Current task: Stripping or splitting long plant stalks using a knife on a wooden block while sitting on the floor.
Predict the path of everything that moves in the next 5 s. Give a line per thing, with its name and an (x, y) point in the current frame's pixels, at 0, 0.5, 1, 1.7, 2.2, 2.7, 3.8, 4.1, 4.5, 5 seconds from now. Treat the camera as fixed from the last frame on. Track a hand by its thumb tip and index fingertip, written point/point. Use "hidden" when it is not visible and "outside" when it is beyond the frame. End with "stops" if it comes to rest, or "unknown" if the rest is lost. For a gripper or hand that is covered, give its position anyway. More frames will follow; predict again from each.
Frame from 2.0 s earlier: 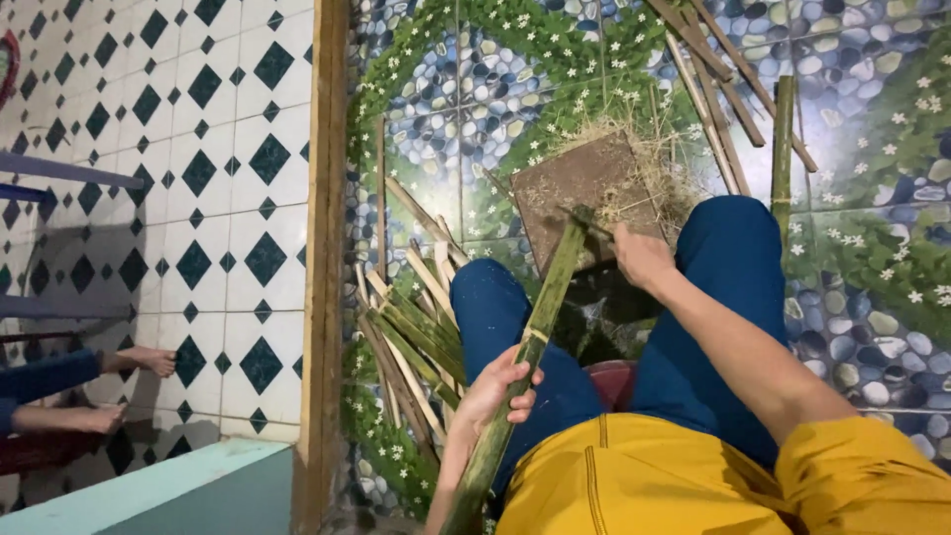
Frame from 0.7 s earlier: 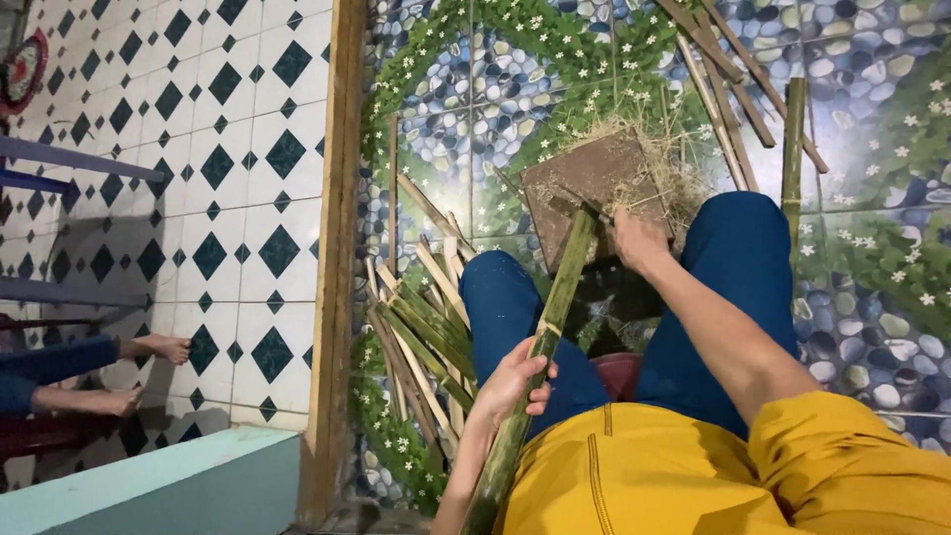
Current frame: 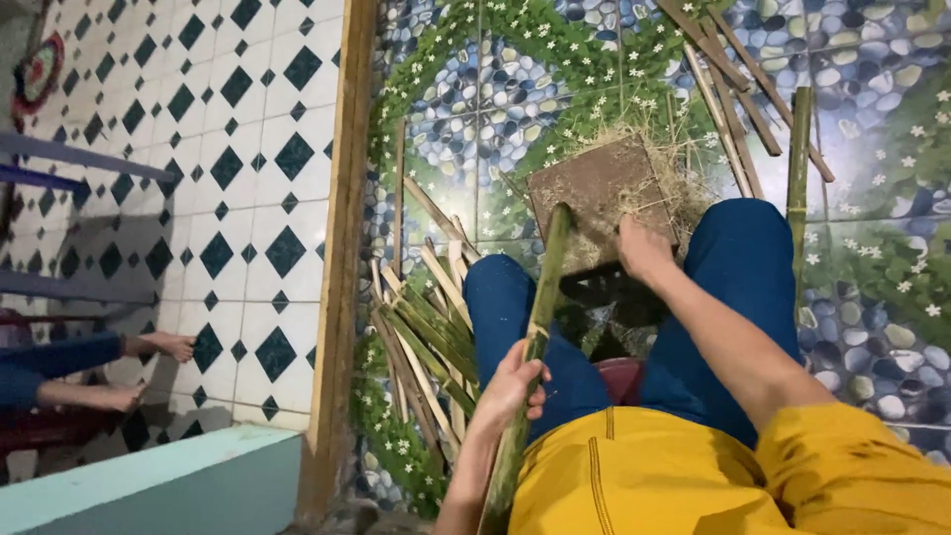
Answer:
dark-bladed knife: (600, 224) (586, 226) (574, 211) (586, 228) (586, 235) (594, 227) (588, 250) (586, 231) (587, 218) (585, 232)
right hand: (616, 242)/(627, 238) (597, 231)/(606, 242) (593, 231)/(596, 223) (611, 256)/(612, 252) (602, 256)/(615, 258) (630, 266)/(618, 245) (611, 267)/(610, 255) (603, 255)/(613, 257) (607, 244)/(615, 245) (601, 251)/(610, 252)

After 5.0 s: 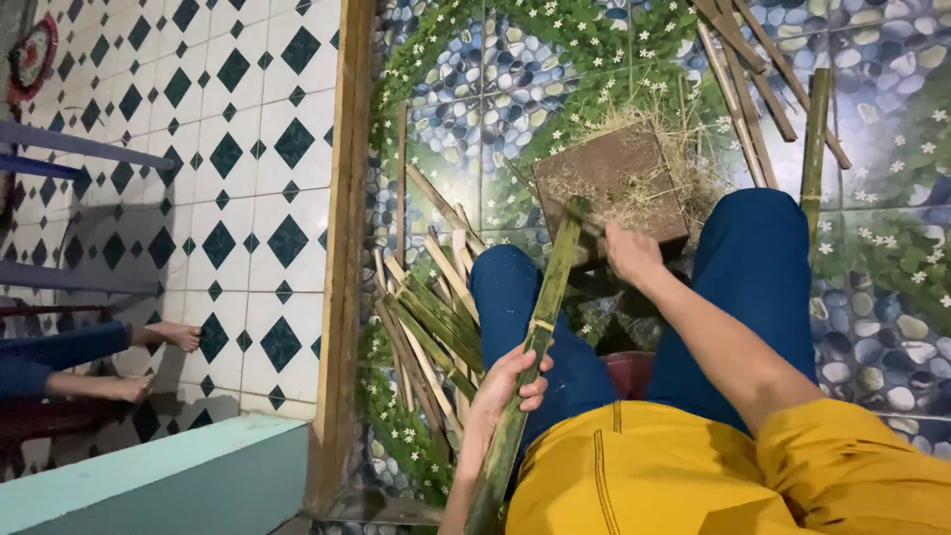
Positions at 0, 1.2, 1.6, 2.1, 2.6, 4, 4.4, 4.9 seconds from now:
green bamboo strip: (532, 358) (554, 315) (560, 311) (560, 306) (560, 306) (559, 289) (557, 287) (560, 274)
dark-bladed knife: (591, 226) (590, 262) (614, 227) (606, 231) (597, 252) (575, 273) (589, 248) (575, 256)
left hand: (537, 351)/(548, 346) (559, 316)/(566, 309) (563, 316)/(569, 307) (564, 315)/(570, 309) (564, 314)/(569, 308) (554, 294)/(565, 294) (553, 285)/(562, 288) (560, 282)/(571, 289)
right hand: (608, 246)/(617, 247) (594, 278)/(614, 277) (630, 249)/(641, 248) (621, 254)/(629, 248) (609, 272)/(615, 261) (597, 290)/(603, 279) (606, 274)/(608, 256) (598, 276)/(604, 267)

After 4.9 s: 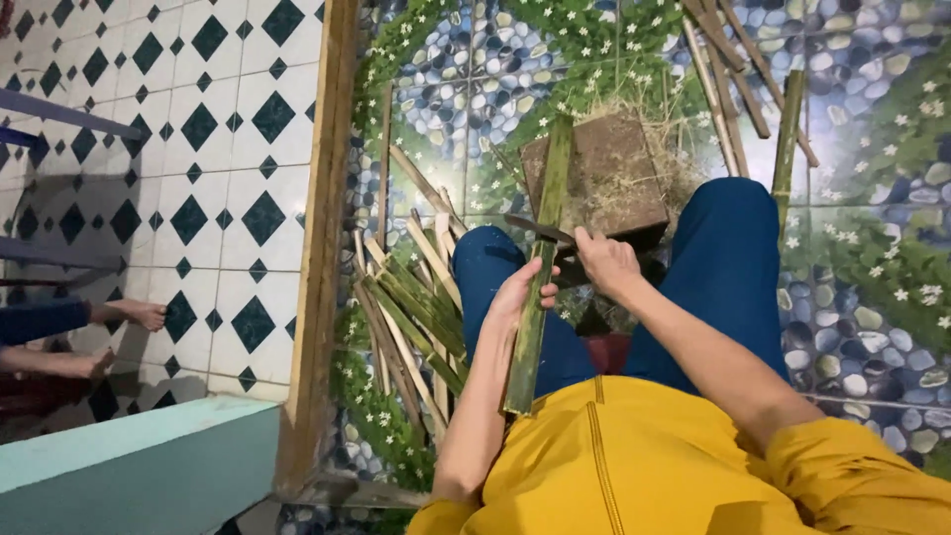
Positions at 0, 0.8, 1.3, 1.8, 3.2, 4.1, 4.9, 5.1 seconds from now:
green bamboo strip: (544, 251) (548, 241) (552, 241) (552, 240) (555, 243) (551, 224) (428, 173) (472, 214)
dark-bladed knife: (559, 235) (560, 247) (564, 253) (566, 228) (565, 237) (614, 197) (630, 196) (617, 192)
left hand: (543, 258)/(554, 266) (556, 276)/(561, 267) (560, 279)/(565, 272) (560, 279)/(565, 271) (561, 280)/(566, 273) (559, 276)/(565, 264) (496, 183)/(478, 165) (506, 193)/(505, 176)
right hand: (580, 255)/(586, 246) (589, 261)/(587, 252) (589, 270)/(584, 259) (596, 249)/(595, 241) (592, 256)/(590, 246) (620, 232)/(627, 229) (623, 218)/(633, 220) (598, 214)/(612, 210)

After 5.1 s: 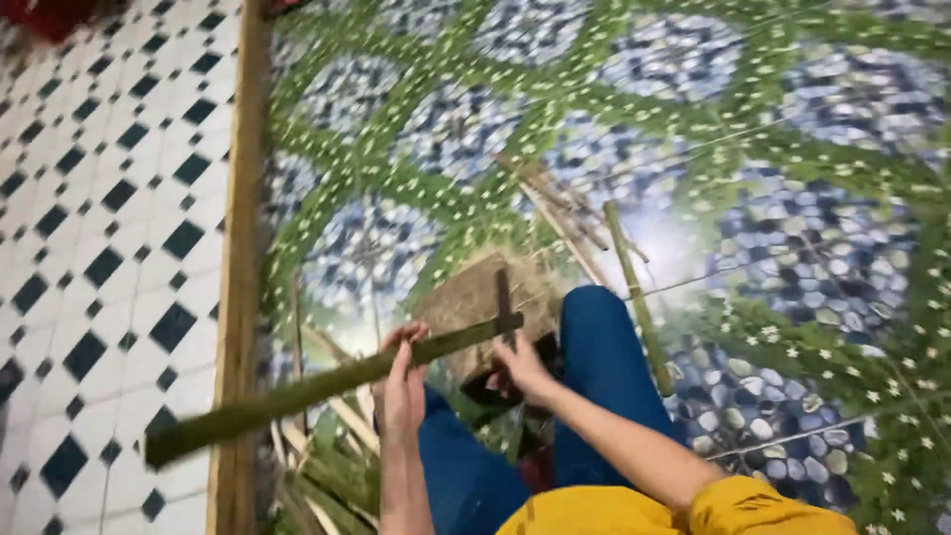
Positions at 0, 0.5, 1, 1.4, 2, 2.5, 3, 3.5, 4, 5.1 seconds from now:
green bamboo strip: (379, 367) (462, 394) (462, 447) (462, 432) (460, 432) (461, 433) (461, 437) (461, 438) (465, 450) (462, 452)
dark-bladed knife: (505, 315) (501, 330) (488, 331) (480, 377) (479, 383) (488, 370) (496, 346) (474, 377) (485, 386) (500, 329)
left hand: (405, 341)/(402, 327) (464, 418)/(452, 377) (470, 419)/(471, 407) (469, 417)/(466, 403) (468, 416)/(471, 401) (467, 417)/(468, 405) (471, 422)/(474, 408) (469, 424)/(472, 408) (473, 434)/(478, 420) (468, 436)/(473, 421)
right hand: (494, 338)/(507, 330) (471, 347)/(486, 346) (493, 355)/(500, 339) (507, 382)/(495, 373) (515, 386)/(500, 380) (515, 377)/(504, 371) (526, 361)/(518, 354) (511, 381)/(497, 377) (517, 389)/(508, 383) (530, 344)/(528, 341)

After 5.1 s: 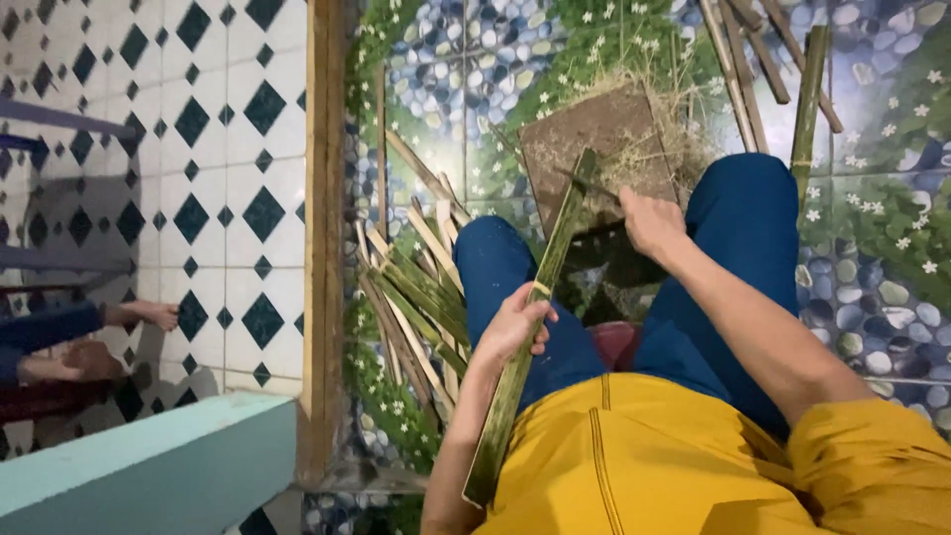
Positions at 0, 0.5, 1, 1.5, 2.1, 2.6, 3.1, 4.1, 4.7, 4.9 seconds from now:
dark-bladed knife: (603, 192) (583, 219) (583, 206) (587, 194) (597, 187) (598, 170) (605, 176) (590, 193) (593, 183) (605, 174)
right hand: (635, 217)/(633, 213) (617, 236)/(611, 231) (611, 226)/(607, 219) (616, 219)/(614, 212) (622, 214)/(621, 202) (624, 196)/(622, 187) (627, 210)/(629, 199) (606, 217)/(615, 218) (608, 209)/(616, 204) (622, 200)/(629, 193)

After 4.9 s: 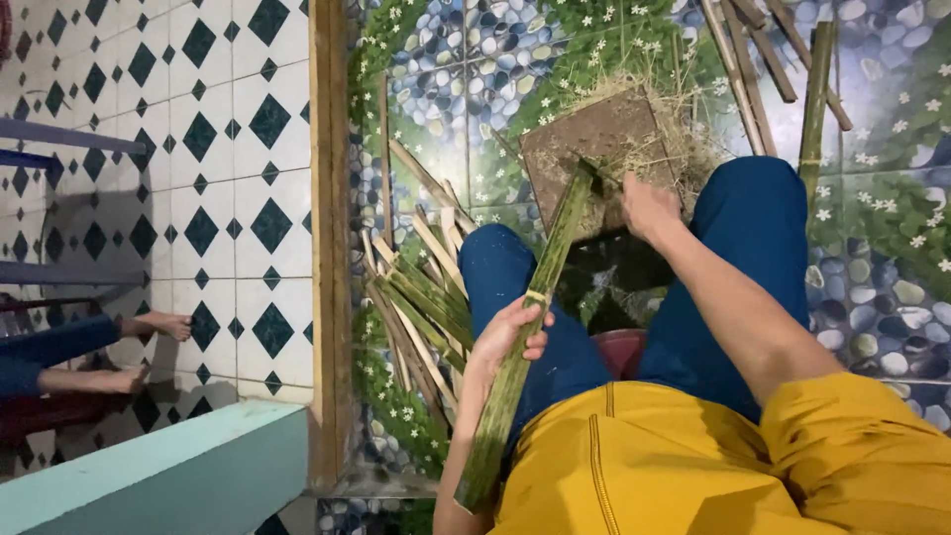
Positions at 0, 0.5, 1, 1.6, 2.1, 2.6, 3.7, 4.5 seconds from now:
green bamboo strip: (528, 322) (532, 319) (531, 321) (543, 308) (542, 307) (541, 300) (541, 297) (547, 305)
dark-bladed knife: (609, 180) (598, 173) (610, 195) (601, 222) (618, 195) (601, 216) (606, 194) (590, 254)
left hand: (541, 309)/(547, 298) (541, 306)/(549, 294) (542, 307)/(551, 296) (540, 287)/(557, 286) (540, 284)/(560, 280) (538, 280)/(561, 273) (538, 270)/(554, 293) (550, 294)/(558, 273)
right hand: (627, 206)/(634, 198) (608, 196)/(619, 194) (614, 213)/(630, 216) (613, 244)/(622, 237) (640, 222)/(645, 213) (623, 244)/(623, 232) (624, 215)/(631, 211) (617, 276)/(617, 265)

